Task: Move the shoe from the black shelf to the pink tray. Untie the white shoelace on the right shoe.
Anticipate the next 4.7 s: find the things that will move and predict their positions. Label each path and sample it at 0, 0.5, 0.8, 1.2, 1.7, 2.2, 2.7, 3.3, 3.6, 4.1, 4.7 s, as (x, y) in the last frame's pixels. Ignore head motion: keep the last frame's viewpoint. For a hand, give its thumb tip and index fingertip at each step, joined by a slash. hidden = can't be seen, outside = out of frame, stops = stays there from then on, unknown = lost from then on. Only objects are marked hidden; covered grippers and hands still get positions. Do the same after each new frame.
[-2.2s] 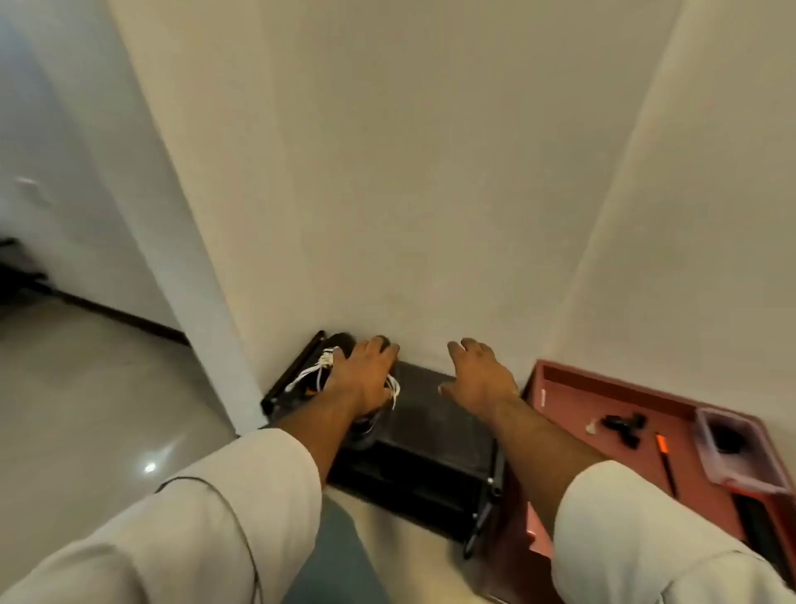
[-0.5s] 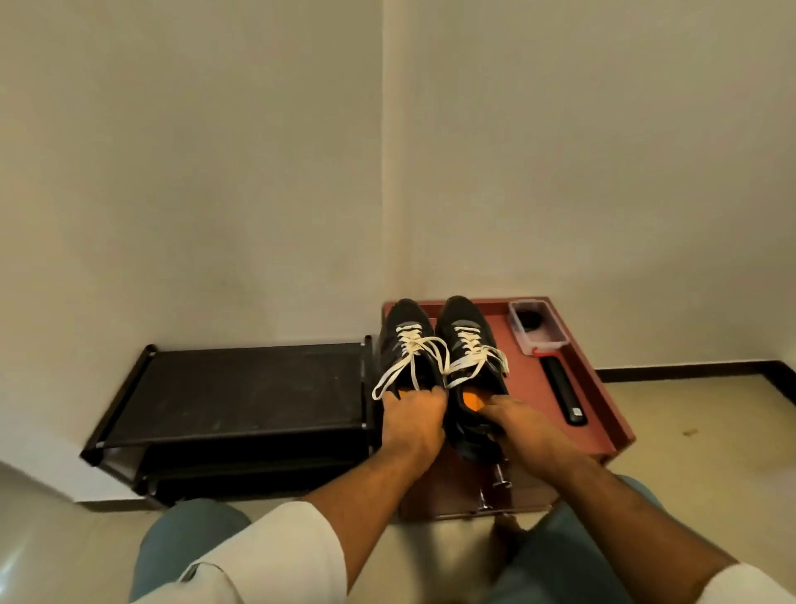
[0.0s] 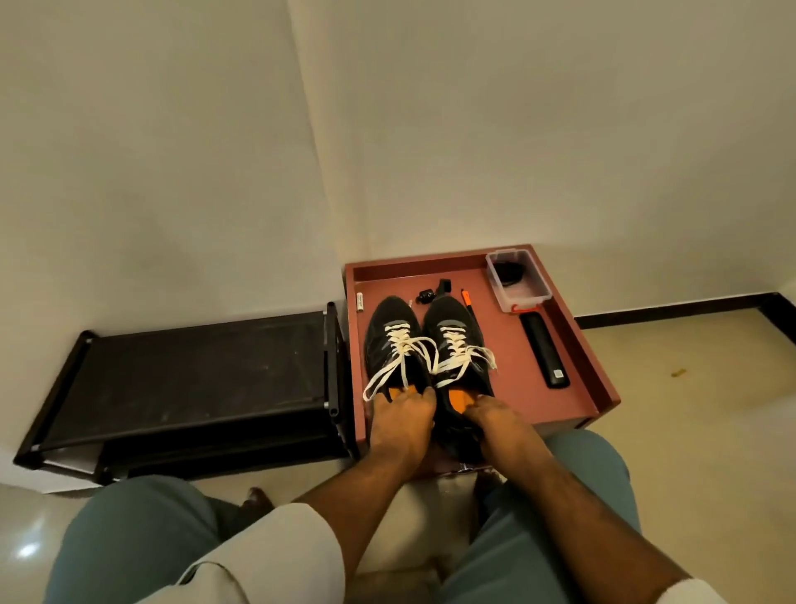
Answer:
black sneaker with orange insole: (397, 360) (403, 334) stops
white shoelace: (458, 352) (461, 368) (456, 371) (450, 373) (450, 375) (450, 373) (446, 373) (462, 365) stops
left hand: (424, 418)/(427, 391) (442, 370)/(437, 374) (464, 369)/(451, 364) (445, 355)/(444, 360) (432, 357)/(436, 366) (428, 351)/(434, 352) (441, 351)/(442, 350) (337, 336)/(343, 342) (365, 351)/(364, 334) (425, 361)/(430, 337) (409, 353)/(407, 345)
right hand: (475, 432)/(459, 418) (477, 366)/(472, 365) (479, 368)/(462, 349) (471, 352)/(464, 347) (503, 344)/(497, 339) (490, 351)/(485, 325) (473, 361)/(469, 354) (504, 350)/(500, 352) (503, 363)/(484, 348) (520, 354)/(510, 349) (523, 353)/(516, 332)

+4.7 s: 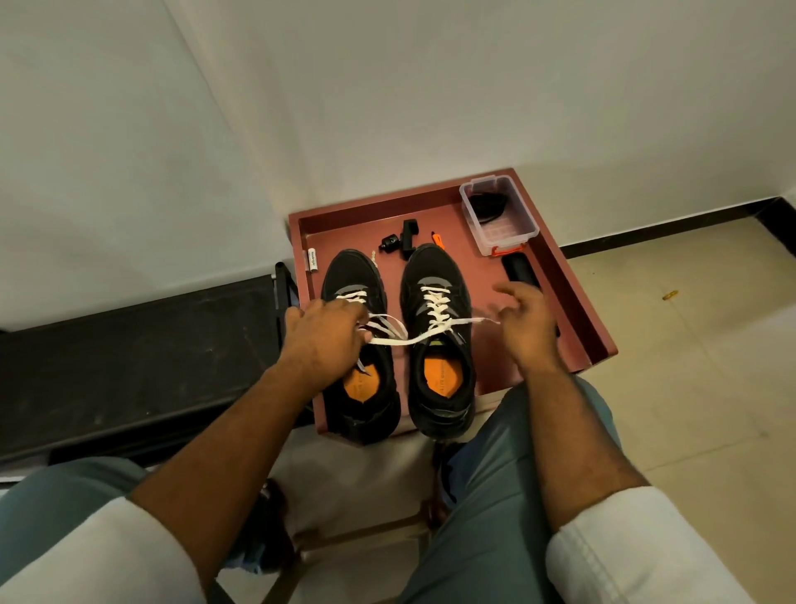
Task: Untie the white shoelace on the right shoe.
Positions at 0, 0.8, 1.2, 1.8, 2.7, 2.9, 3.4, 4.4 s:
white shoelace: (438, 321) (441, 318) (439, 319) (434, 326) (428, 319) (430, 317) (421, 314) (429, 319)
left hand: (367, 327)/(365, 316) (420, 322)/(406, 288) (434, 332)/(442, 328) (395, 327)/(378, 335) (406, 334)/(409, 331) (439, 347)/(426, 330) (408, 345)/(400, 355) (418, 347)/(405, 357)
right hand: (507, 309)/(498, 284) (471, 307)/(471, 293) (449, 333)/(447, 329) (495, 320)/(492, 296) (437, 344)/(435, 313) (444, 342)/(436, 310) (429, 340)/(424, 323) (441, 321)/(448, 295)

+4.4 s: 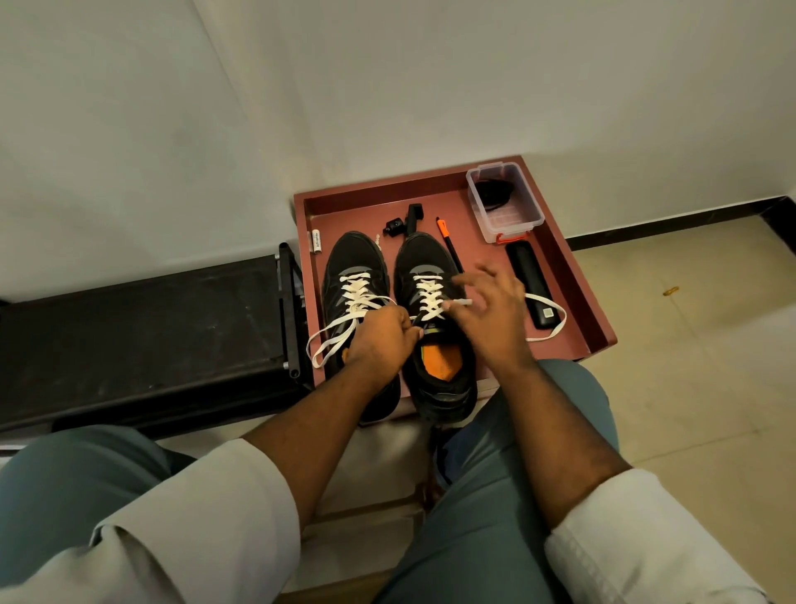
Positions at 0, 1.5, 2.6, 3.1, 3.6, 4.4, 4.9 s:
black sneaker with orange insole: (434, 328) (432, 327) (431, 353) (443, 346) (442, 349) (437, 347) (434, 344)
white shoelace: (432, 301) (436, 304) (434, 334) (447, 332) (443, 324) (427, 321) (427, 313)
left hand: (420, 330)/(406, 338) (416, 331)/(401, 341) (435, 347)/(436, 328) (450, 342)/(454, 321) (437, 323)/(436, 325) (347, 299)/(354, 297) (428, 343)/(432, 336)
right hand: (444, 304)/(451, 278) (547, 279)/(548, 277) (444, 358)/(441, 340) (456, 349)/(452, 338) (457, 347)/(454, 336) (453, 349)/(452, 337) (443, 352)/(455, 333)

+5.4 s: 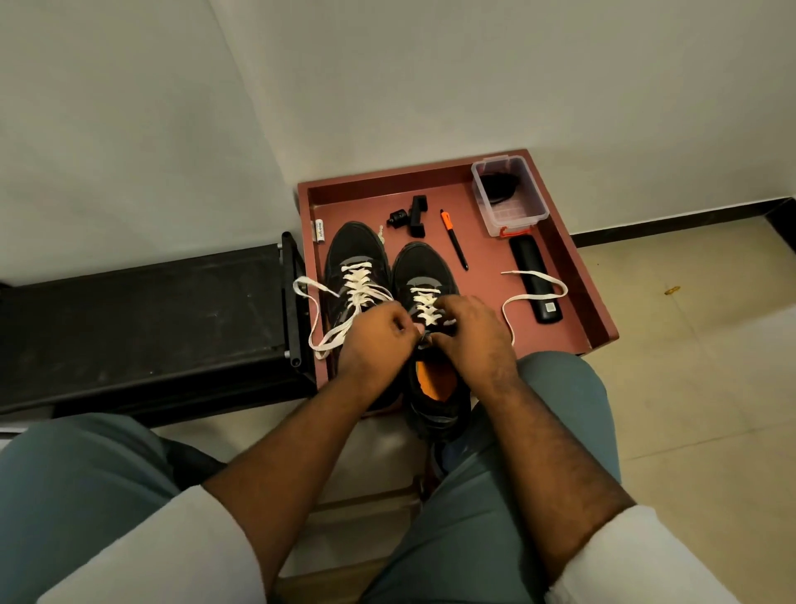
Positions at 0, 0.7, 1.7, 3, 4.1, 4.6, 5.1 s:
left hand: (419, 323)/(409, 326) (408, 337)/(411, 334) (410, 334)/(408, 336) (408, 335)/(407, 337) (433, 325)/(432, 297) (391, 298)/(378, 280) (399, 288)/(399, 284)
right hand: (432, 335)/(436, 300) (423, 325)/(422, 314) (461, 302)/(474, 277) (449, 301)/(446, 296) (444, 331)/(441, 310) stops

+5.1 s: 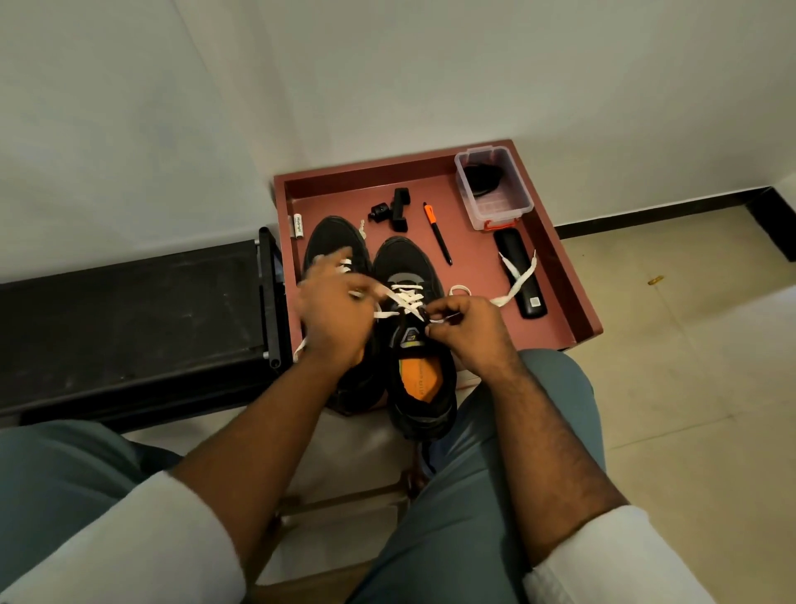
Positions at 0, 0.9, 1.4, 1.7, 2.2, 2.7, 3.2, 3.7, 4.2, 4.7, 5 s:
left hand: (379, 287)/(379, 282) (276, 263)/(276, 256) (419, 326)/(414, 308) (423, 330)/(418, 317) (350, 286)/(316, 248) (385, 319)/(377, 335) (390, 320)/(385, 332) (388, 320)/(380, 336) stops
right hand: (428, 330)/(425, 309) (427, 332)/(421, 310) (432, 323)/(443, 314) (432, 323)/(429, 312) (432, 324)/(434, 316) (441, 312)/(436, 308) (404, 312)/(401, 297) (438, 299)/(441, 278) (455, 283)/(455, 284) (401, 313)/(402, 303) (514, 281)/(522, 275)

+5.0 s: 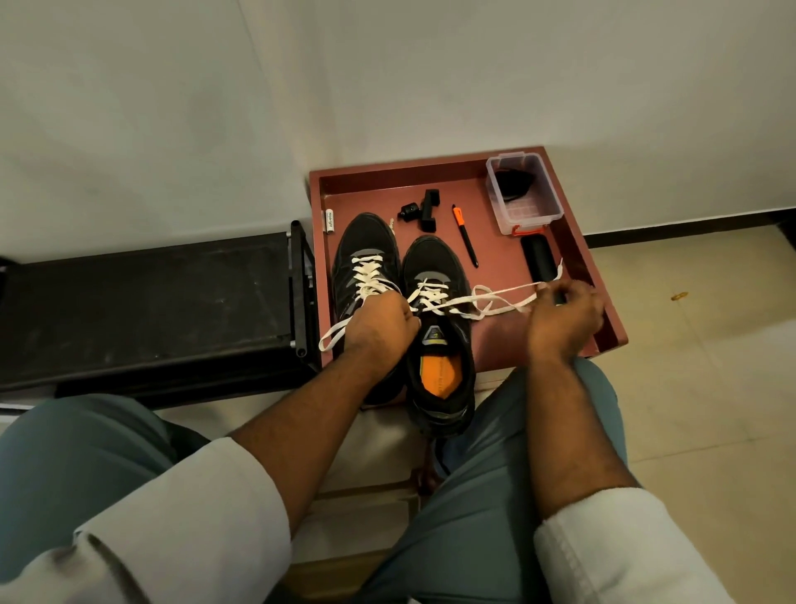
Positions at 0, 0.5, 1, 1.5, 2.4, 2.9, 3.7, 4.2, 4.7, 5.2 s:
left hand: (417, 318)/(406, 334) (417, 319)/(407, 333) (416, 318)/(404, 332) (415, 319)/(405, 334) (415, 277)/(412, 283) (447, 310)/(447, 300) (431, 295)/(431, 293) (443, 307)/(445, 290) (444, 307)/(438, 304) (332, 250)/(320, 251)
right hand: (543, 285)/(551, 280) (449, 295)/(449, 291) (507, 283)/(537, 254) (484, 278)/(486, 275) (461, 327)/(453, 303) (458, 327)/(451, 309) (458, 328)/(451, 307) (453, 324)/(448, 299) (453, 327)/(451, 295) (456, 326)/(460, 294)

